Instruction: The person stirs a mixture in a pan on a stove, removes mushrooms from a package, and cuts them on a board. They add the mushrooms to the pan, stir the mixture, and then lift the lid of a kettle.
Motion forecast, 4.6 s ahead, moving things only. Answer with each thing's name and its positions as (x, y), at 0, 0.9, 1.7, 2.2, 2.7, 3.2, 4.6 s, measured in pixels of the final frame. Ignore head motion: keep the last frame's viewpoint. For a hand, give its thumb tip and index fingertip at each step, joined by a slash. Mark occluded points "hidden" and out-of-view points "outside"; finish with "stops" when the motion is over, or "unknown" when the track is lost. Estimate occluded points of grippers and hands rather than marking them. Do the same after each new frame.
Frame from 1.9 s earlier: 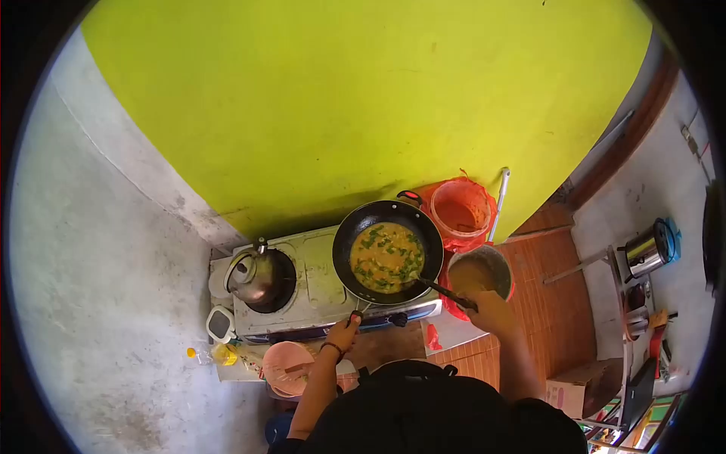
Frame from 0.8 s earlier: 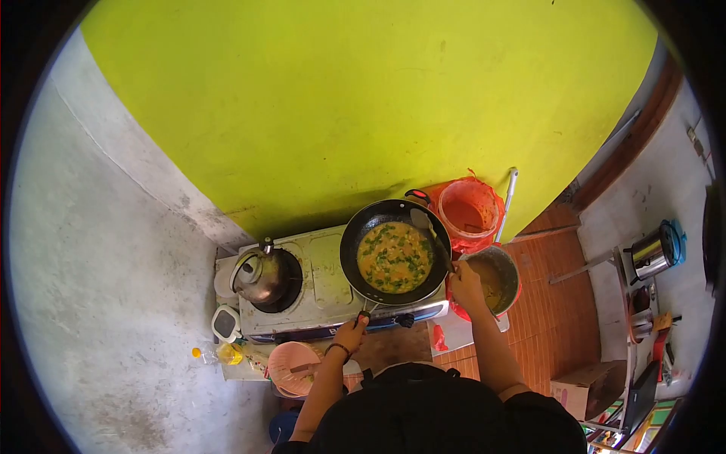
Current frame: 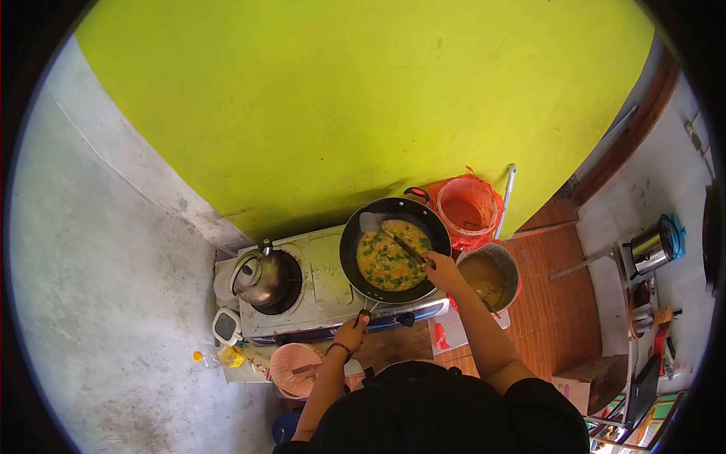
metal spatula with dark handle: (397, 241) (389, 260) (392, 273) (407, 270) (411, 260) (409, 264) (414, 270)
pink plastic colander: (295, 370) (295, 370) (295, 370) (295, 370) (295, 370) (295, 370) (277, 374)
left hand: (367, 317)/(364, 333) (368, 316)/(364, 332) (365, 315)/(361, 331) (350, 306)/(346, 320) (344, 302)/(337, 315) (368, 304)/(364, 293) (314, 385)/(311, 382)
right hand: (425, 266)/(424, 256) (414, 291)/(412, 278) (419, 305)/(415, 290) (432, 306)/(427, 291) (437, 297)/(432, 281) (424, 297)/(425, 285) (320, 376)/(304, 370)

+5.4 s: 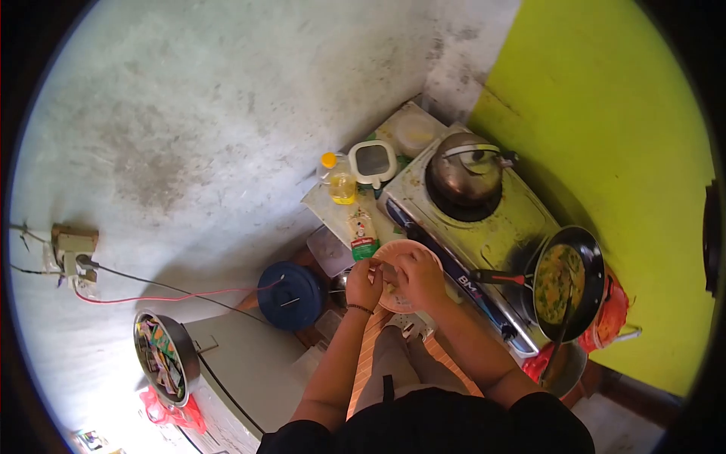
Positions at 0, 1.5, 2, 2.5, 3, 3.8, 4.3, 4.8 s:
bunch of enoki mushrooms: (361, 222) (393, 208) (472, 256) (523, 316) (502, 328) (500, 333) (512, 334) (539, 320)
clear and green plastic mushroom package: (363, 233) (391, 214) (471, 258) (524, 317) (503, 329) (508, 353) (513, 347) (534, 333)
left hand: (380, 267)/(377, 263) (387, 234)/(378, 224) (458, 276)/(457, 261) (499, 330)/(510, 316) (517, 322)/(513, 318) (510, 316)/(516, 320) (526, 331)/(518, 327) (520, 281)/(512, 271)
right hand: (401, 269)/(400, 258) (450, 262)/(452, 246) (502, 305)/(510, 292) (533, 328)/(532, 314) (512, 346)/(508, 345) (523, 360)/(526, 349) (509, 355)/(510, 341) (537, 339)/(537, 328)

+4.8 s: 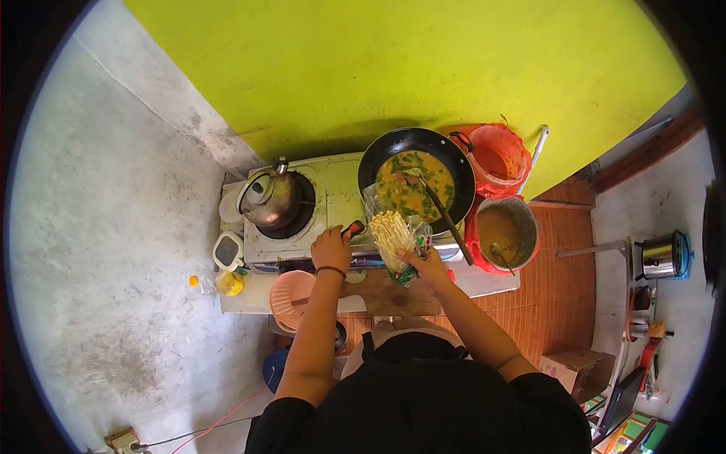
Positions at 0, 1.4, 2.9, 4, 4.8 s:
bunch of enoki mushrooms: (394, 238) (416, 233) (357, 270) (366, 251) (359, 252)
clear and green plastic mushroom package: (400, 250) (424, 245) (367, 278) (375, 261) (368, 262)
wooden cutting board: (394, 294) (394, 294) (382, 305) (383, 303) (392, 317)
left hand: (348, 231)/(341, 230) (417, 279)/(417, 274) (373, 302)/(361, 283) (359, 296)/(360, 289) (373, 325)/(369, 311)
right hand: (401, 253)/(400, 243) (423, 248)/(427, 242) (366, 281)/(369, 277) (375, 262)/(379, 256) (367, 264)/(370, 258)

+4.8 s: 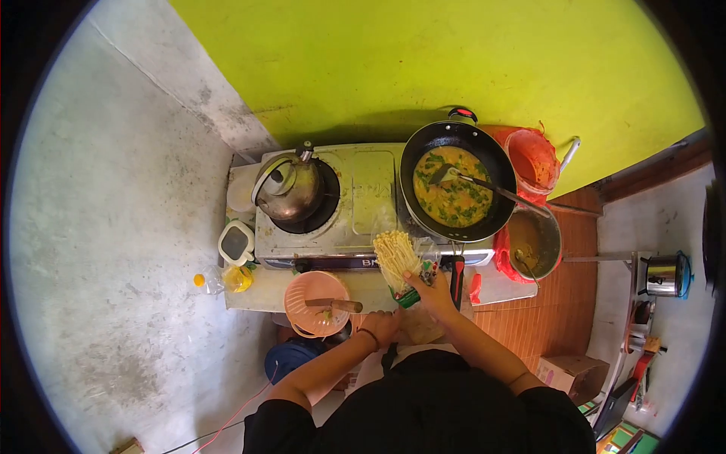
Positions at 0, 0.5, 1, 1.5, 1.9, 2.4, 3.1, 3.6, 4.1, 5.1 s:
bunch of enoki mushrooms: (397, 259) (414, 251) (408, 253) (399, 251) (404, 245) (403, 231) (404, 222) (400, 221) (402, 218) (395, 218)
clear and green plastic mushroom package: (407, 270) (422, 262) (417, 264) (410, 262) (414, 255) (414, 242) (417, 234) (413, 231) (416, 227) (407, 229)
wooden cutting board: (419, 323) (424, 319) (411, 319) (384, 318) (358, 285) (358, 250) (363, 219) (366, 211) (365, 212) (365, 206)
left hand: (399, 331)/(395, 317) (402, 331)/(399, 301) (388, 340)/(380, 331) (366, 343)/(349, 331) (353, 326)/(334, 323) (368, 296)/(347, 292) (379, 266)/(356, 259) (383, 266)/(359, 257) (386, 264)/(366, 264) (303, 275)/(293, 263)
right hand: (407, 273)/(409, 266) (424, 267)/(424, 257) (418, 269)/(417, 259) (412, 267)/(412, 256) (417, 262)/(417, 251) (415, 248)/(415, 237) (418, 238)/(418, 228) (413, 236)/(415, 223) (417, 229)/(418, 217) (409, 232)/(410, 225)

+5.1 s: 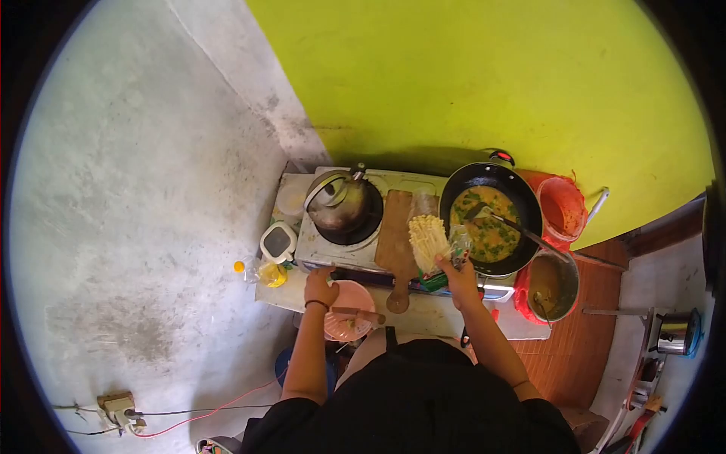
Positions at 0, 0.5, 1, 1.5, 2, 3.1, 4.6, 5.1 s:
bunch of enoki mushrooms: (429, 243) (413, 249) (404, 245) (403, 240) (377, 246) (363, 217) (402, 253) (395, 244)
clear and green plastic mushroom package: (438, 254) (420, 260) (412, 254) (409, 249) (387, 262) (394, 251) (403, 296) (357, 280)
pink plastic colander: (347, 311) (339, 311) (309, 301) (302, 299) stops
left hand: (337, 282)/(330, 269) (310, 297)/(315, 293) (281, 296)/(282, 294) (275, 288)/(269, 285) (375, 244)/(385, 246) (371, 218)/(372, 204) (387, 275)/(400, 261) (340, 280)/(353, 256)
right hand: (439, 257)/(441, 251) (416, 263)/(419, 259) (404, 259)/(407, 254) (401, 253)/(406, 249) (388, 258)/(391, 252) (420, 296)/(418, 283) (394, 271)/(400, 250) (408, 253)/(394, 233)

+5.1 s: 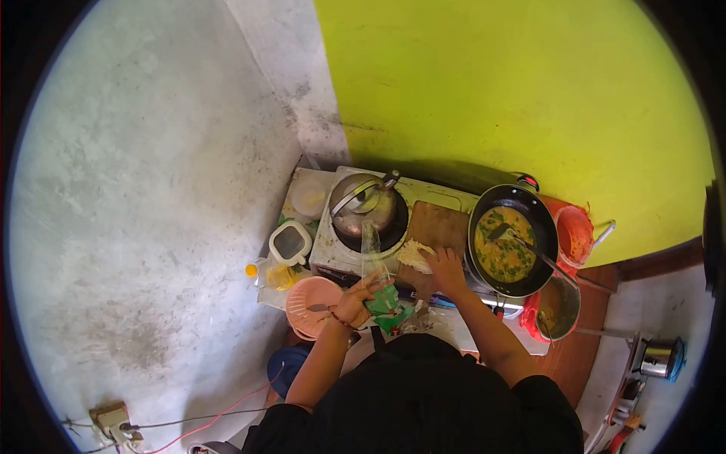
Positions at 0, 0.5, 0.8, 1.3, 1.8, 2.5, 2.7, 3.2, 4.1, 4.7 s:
clear and green plastic mushroom package: (382, 294) (391, 329) (388, 314) (342, 297) (329, 317) (342, 314) (310, 293) stops
kitchen knife with wooden handle: (322, 308) (322, 308) (322, 308) hidden hidden (351, 272) (386, 267) (455, 260) (440, 268) (439, 269)
left hand: (373, 296)/(384, 271) (382, 344)/(382, 332) (375, 324)/(373, 313) (319, 304)/(317, 291) (303, 318)/(300, 308) (344, 301)/(324, 273) (359, 276)/(356, 255) (429, 282)/(442, 247) (430, 262)/(431, 238) (430, 262)/(430, 236)
right hand: (435, 270)/(424, 249) (431, 274)/(422, 247) (398, 291)/(393, 275) (335, 290)/(331, 278) (331, 311)/(325, 305) (367, 285)/(366, 273) (402, 284)/(405, 272) (453, 288)/(462, 275) (439, 296)/(449, 286) (436, 291)/(446, 291)

